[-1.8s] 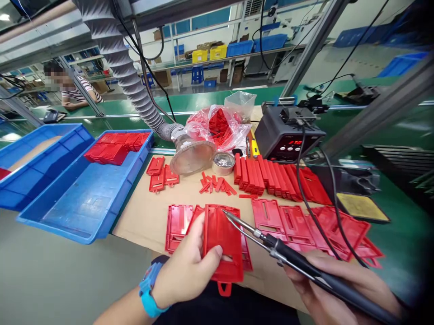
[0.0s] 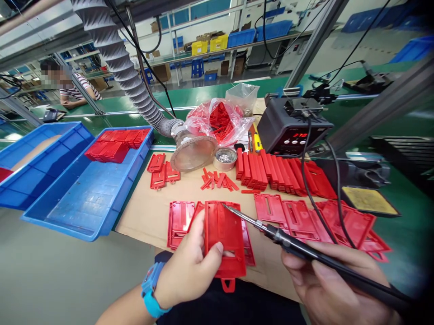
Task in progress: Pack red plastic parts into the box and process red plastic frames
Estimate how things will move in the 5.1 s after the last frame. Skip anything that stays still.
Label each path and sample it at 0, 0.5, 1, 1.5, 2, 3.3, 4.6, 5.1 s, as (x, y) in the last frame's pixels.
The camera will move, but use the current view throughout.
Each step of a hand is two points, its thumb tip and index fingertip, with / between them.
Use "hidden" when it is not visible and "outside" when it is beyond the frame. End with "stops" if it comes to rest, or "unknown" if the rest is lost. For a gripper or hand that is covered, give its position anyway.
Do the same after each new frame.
soldering iron: (298, 247) (296, 246) (292, 255) (288, 263) (289, 264) (292, 265) hidden hidden
red plastic frame: (224, 240) (225, 240) (221, 235) (221, 235) (221, 234) (220, 231) (137, 214) (130, 213)
left hand: (221, 240)/(207, 208) (219, 240)/(209, 209) (218, 240)/(204, 202) (219, 239)/(204, 201) (219, 238)/(207, 201) (217, 236)/(203, 199) (128, 211)/(132, 201) (166, 217)/(165, 221)

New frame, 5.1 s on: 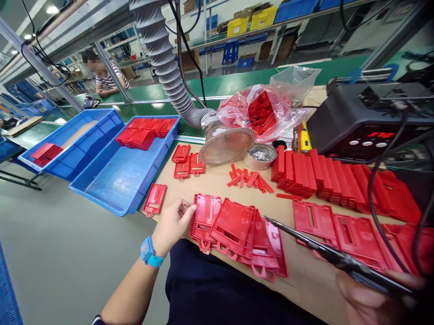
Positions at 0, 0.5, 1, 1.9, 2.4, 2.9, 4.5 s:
soldering iron: hidden (351, 266) (336, 272) (339, 273) (339, 274) (343, 271) (345, 260)
red plastic frame: (233, 225) (234, 226) (242, 226) (247, 228) (248, 227) (248, 227) (256, 236)
left hand: (191, 208)/(190, 212) (228, 218)/(221, 205) (233, 222)/(231, 205) (234, 222)/(233, 201) (235, 220)/(233, 201) (236, 220)/(235, 202) (239, 228)/(237, 207)

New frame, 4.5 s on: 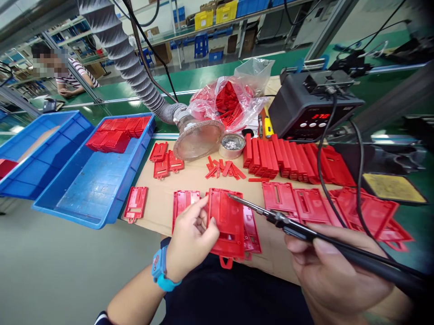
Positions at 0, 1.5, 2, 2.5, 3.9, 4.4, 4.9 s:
soldering iron: (297, 229) hidden (311, 232) (302, 238) (295, 243) (291, 242) (294, 232)
red plastic frame: (227, 223) (131, 199) stops
red plastic frame: hidden (216, 218) (216, 218) (214, 216) (222, 215) stops
left hand: (213, 219)/(211, 198) (140, 202)/(137, 195) (204, 214)/(195, 221) (200, 214)/(202, 204) (204, 217)/(206, 196) stops

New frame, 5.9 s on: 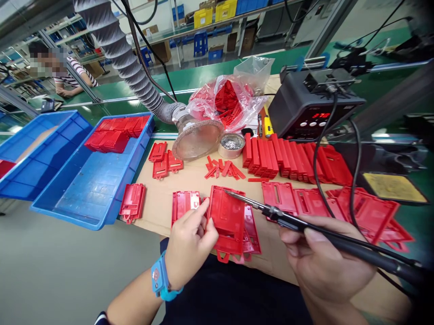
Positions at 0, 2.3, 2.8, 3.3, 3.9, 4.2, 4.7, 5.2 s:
soldering iron: (293, 223) hidden hidden (286, 235) (269, 240) (268, 239) (274, 238) (273, 239)
red plastic frame: (227, 220) (129, 200) stops
red plastic frame: (184, 206) (184, 206) (183, 216) (194, 219) (206, 220) stops
left hand: (207, 222)/(208, 200) (166, 200)/(163, 199) (178, 205)/(175, 207) (185, 204)/(182, 194) (196, 204)/(189, 187) stops

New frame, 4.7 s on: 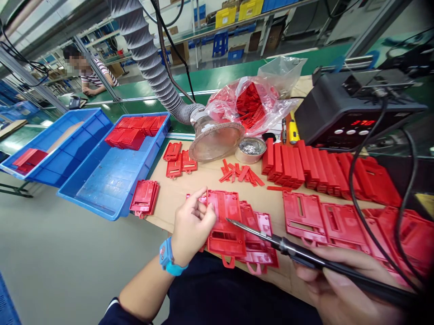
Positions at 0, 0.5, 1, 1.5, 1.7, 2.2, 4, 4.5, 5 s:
soldering iron: (301, 254) (300, 254) (299, 254) (310, 244) (310, 243) (311, 246) hidden hidden hidden
red plastic frame: (226, 223) (226, 223) (225, 224) (236, 238) (236, 239) (236, 239) (145, 195) stops
red plastic frame: hidden hidden hidden (196, 203) (196, 203) (196, 203) (196, 203) (196, 203) (211, 225)
left hand: (212, 206)/(205, 188) (212, 206)/(206, 188) (211, 207)/(206, 189) (219, 219)/(218, 197) (219, 220)/(218, 198) (218, 220)/(216, 197) (137, 185)/(138, 178) (169, 194)/(168, 196) (199, 211)/(198, 204)
right hand: (314, 259)/(316, 253) (311, 257)/(315, 255) (313, 258)/(317, 254) (312, 246)/(319, 241) (311, 245)/(319, 242) (318, 251)/(326, 246) unknown

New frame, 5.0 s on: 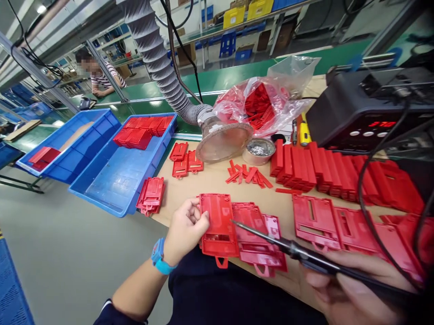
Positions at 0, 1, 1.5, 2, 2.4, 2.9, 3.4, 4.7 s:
soldering iron: hidden (313, 265) (312, 264) (323, 258) (320, 250) (315, 246) (319, 249) hidden
red plastic frame: (218, 225) (232, 227) (232, 226) (236, 230) (244, 239) (243, 239) (243, 238) (162, 192)
left hand: (206, 211)/(205, 204) (220, 214)/(213, 198) (219, 213)/(212, 197) (223, 218)/(217, 200) (227, 225)/(224, 207) (227, 225)/(223, 208) (227, 225)/(222, 207) (157, 185)/(158, 178)

